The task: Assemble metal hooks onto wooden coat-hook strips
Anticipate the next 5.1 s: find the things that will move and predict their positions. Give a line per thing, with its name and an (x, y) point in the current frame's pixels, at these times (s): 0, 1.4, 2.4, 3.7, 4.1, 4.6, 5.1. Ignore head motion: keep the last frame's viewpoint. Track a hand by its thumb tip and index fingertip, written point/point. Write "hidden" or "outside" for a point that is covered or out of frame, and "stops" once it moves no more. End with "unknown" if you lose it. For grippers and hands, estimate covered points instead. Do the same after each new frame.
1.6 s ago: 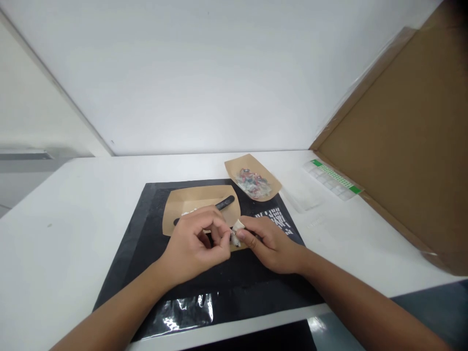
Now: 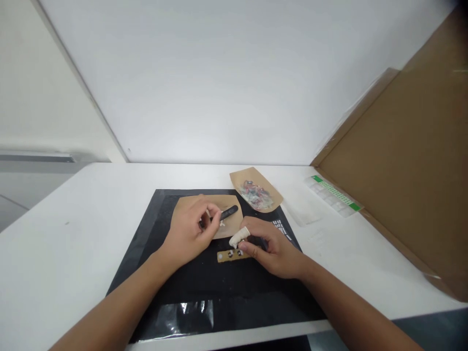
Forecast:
small black-and-white hook piece: (239, 244) (228, 251) (219, 257) stops
left hand: (219, 215)/(219, 219) (198, 208)/(205, 200) (209, 206)/(206, 211) (215, 208)/(212, 215) (216, 210)/(212, 216) (217, 210)/(213, 219) (221, 217)/(219, 222)
right hand: (240, 245)/(235, 247) (228, 251)/(227, 252) (222, 256)/(228, 254) (223, 256)/(230, 255) (225, 257)/(237, 253) (227, 256)/(239, 252) (225, 254)/(235, 250)

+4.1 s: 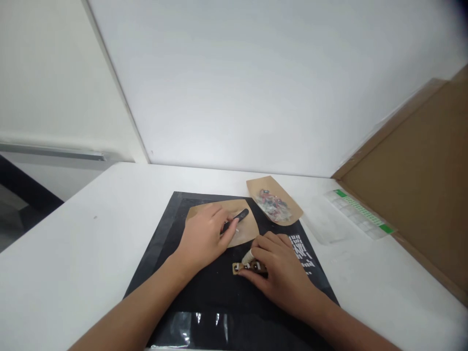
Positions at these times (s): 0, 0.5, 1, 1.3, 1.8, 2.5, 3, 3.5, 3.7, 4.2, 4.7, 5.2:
small black-and-white hook piece: (246, 266) (246, 266) (247, 264) (253, 251) (255, 256) (258, 266) (257, 265) (259, 258) stops
left hand: (234, 219)/(229, 225) (235, 220)/(230, 228) (240, 227)/(238, 232) (249, 243)/(255, 242) (257, 269)/(269, 273) (260, 271)/(264, 269) (258, 270)/(257, 267) (259, 258)/(258, 259) (258, 258)/(259, 257) (258, 257)/(261, 256) (262, 256)/(258, 260) (261, 257)/(259, 261)
right hand: (240, 269)/(253, 266) (242, 269)/(254, 266) (241, 266)/(250, 263) (252, 253)/(260, 249) (251, 264)/(263, 251) (252, 269)/(261, 258) (254, 265)/(260, 258) (259, 258)/(262, 248) (262, 255)/(266, 242) (263, 252)/(267, 240) (262, 257)/(269, 242) (261, 256)/(268, 244)

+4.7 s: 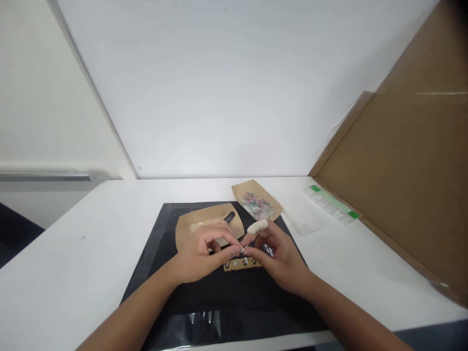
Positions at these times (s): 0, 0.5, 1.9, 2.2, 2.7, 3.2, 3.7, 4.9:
small black-and-white hook piece: (242, 250) (243, 249) (243, 247) (242, 252) (243, 253) (244, 251) (245, 247) (243, 240)
right hand: (244, 250)/(249, 236) (244, 249)/(248, 238) (245, 247)/(246, 250) (248, 249)/(246, 249) (249, 249)/(247, 251) (250, 248)/(247, 249) (251, 248)/(250, 249) (245, 245)/(243, 238)

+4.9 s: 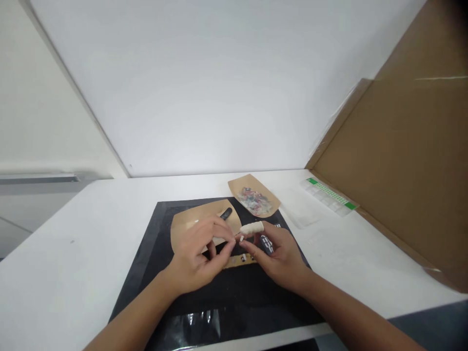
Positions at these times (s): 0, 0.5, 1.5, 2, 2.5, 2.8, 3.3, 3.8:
small black-and-white hook piece: (241, 238) (237, 245) (230, 256) stops
left hand: (230, 243)/(235, 243) (205, 213)/(210, 215) (219, 230)/(226, 231) (214, 226)/(225, 210) (220, 233)/(227, 213) (221, 234)/(229, 220) (221, 239)/(230, 228) (216, 226)/(224, 211)
right hand: (242, 242)/(241, 236) (240, 248)/(240, 236) (238, 257)/(240, 252) (238, 257)/(236, 256) (238, 257)/(232, 252) (238, 259)/(236, 252) (239, 263)/(238, 253) (245, 258)/(244, 246)

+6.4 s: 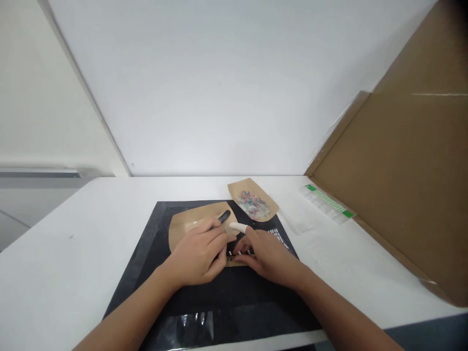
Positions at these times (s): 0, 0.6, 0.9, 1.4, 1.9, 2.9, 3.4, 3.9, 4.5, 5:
small black-and-white hook piece: (239, 253) (239, 253) (238, 257) (237, 258) (241, 244) (241, 248) (240, 247) (237, 251) (239, 243) (238, 239)
left hand: (225, 248)/(235, 243) (237, 263)/(232, 247) (235, 269)/(231, 251) (233, 265)/(232, 253) (232, 265)/(240, 240) (235, 250)/(241, 250) (235, 250)/(238, 251) (230, 250)/(232, 254) (233, 241)/(236, 243) (232, 240)/(236, 240)
right hand: (237, 257)/(240, 248) (235, 258)/(242, 248) (237, 264)/(240, 252) (239, 261)/(241, 251) (241, 247)/(248, 236) (240, 250)/(251, 237) (242, 252)/(244, 243) (238, 258)/(240, 235) (243, 250)/(250, 232) (243, 246)/(247, 237)

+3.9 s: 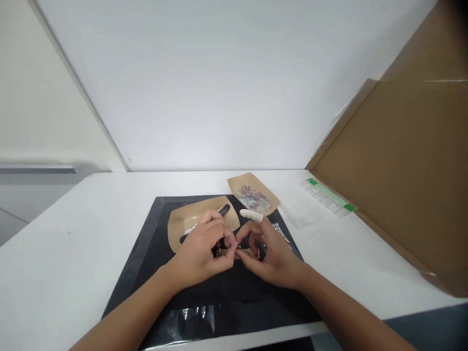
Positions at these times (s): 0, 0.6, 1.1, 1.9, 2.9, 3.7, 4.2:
small black-and-white hook piece: (238, 247) (241, 238) (239, 235) stops
left hand: (231, 245)/(233, 249) (234, 236)/(237, 238) (232, 235)/(237, 235) stops
right hand: (239, 253)/(240, 230) (244, 245)/(251, 227) (244, 241)/(248, 232) (243, 244)/(243, 246) (246, 238)/(244, 243) stops

